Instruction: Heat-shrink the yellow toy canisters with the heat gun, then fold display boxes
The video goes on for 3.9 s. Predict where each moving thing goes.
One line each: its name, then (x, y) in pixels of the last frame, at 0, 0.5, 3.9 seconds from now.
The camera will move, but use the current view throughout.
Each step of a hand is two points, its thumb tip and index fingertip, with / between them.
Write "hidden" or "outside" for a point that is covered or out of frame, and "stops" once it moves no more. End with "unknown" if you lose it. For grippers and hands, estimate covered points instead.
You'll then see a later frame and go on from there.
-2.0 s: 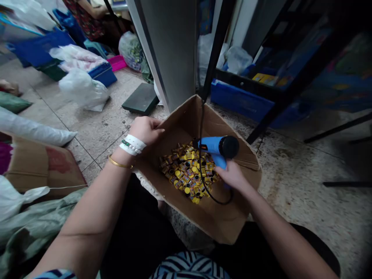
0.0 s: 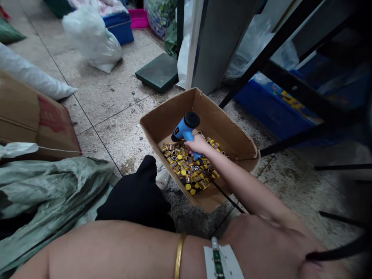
open cardboard box of yellow canisters: (198, 149) (198, 149) (215, 132)
blue heat gun with black cord: (185, 129) (185, 131) (252, 166)
left hand: outside/(307, 269) outside/(276, 263) (240, 97)/(234, 95)
right hand: (186, 144)/(188, 147) (187, 148)/(189, 150) (248, 182)/(250, 180)

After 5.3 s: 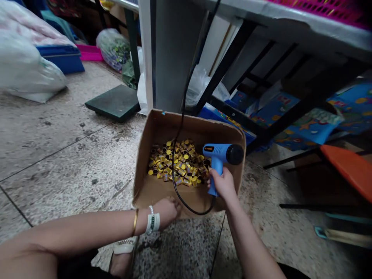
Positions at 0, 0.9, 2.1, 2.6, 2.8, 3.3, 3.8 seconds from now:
open cardboard box of yellow canisters: (187, 164) (189, 160) (185, 155) (182, 171) (177, 190) (157, 199) (155, 202)
blue heat gun with black cord: (221, 155) (192, 142) (240, 154) (249, 170) (242, 157) (189, 173) (152, 168)
left hand: (175, 210)/(179, 208) (177, 209)/(180, 206) (176, 202)/(174, 204) unknown
right hand: (209, 168)/(213, 169) (191, 152)/(192, 153) (238, 175)/(243, 176) (257, 200)/(255, 193) (242, 186)/(244, 184) (197, 196)/(197, 189) (161, 184)/(161, 179)

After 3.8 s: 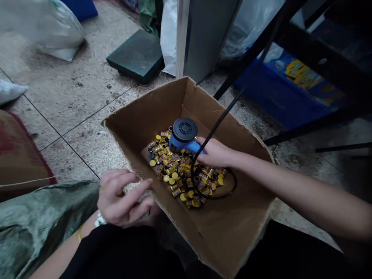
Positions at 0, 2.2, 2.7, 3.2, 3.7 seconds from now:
open cardboard box of yellow canisters: (189, 172) (251, 134) (230, 143) (212, 141) (212, 141)
blue heat gun with black cord: (185, 136) (291, 147) (236, 123) (242, 112) (239, 113)
left hand: (148, 191)/(148, 181) (267, 162)/(274, 130) (197, 129)/(197, 115) (192, 143)/(189, 121) (200, 159)/(201, 174)
right hand: (196, 155)/(195, 149) (260, 163)/(266, 168) (238, 149)/(238, 146) (232, 134)/(238, 130) (229, 135)/(234, 134)

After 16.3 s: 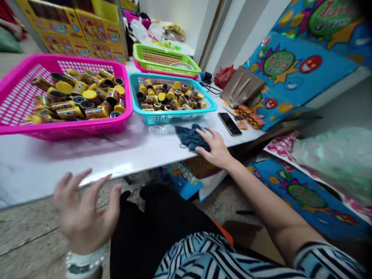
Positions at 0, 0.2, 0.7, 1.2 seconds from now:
dark blue cloth: (192, 137) (187, 131) (202, 122) (202, 122)
blue printed carton with white flap: (196, 177) (196, 177) (196, 177) (203, 172)
right hand: (195, 149)/(195, 135) (197, 137)/(194, 135) (214, 180)/(212, 173) (213, 166)/(213, 170)

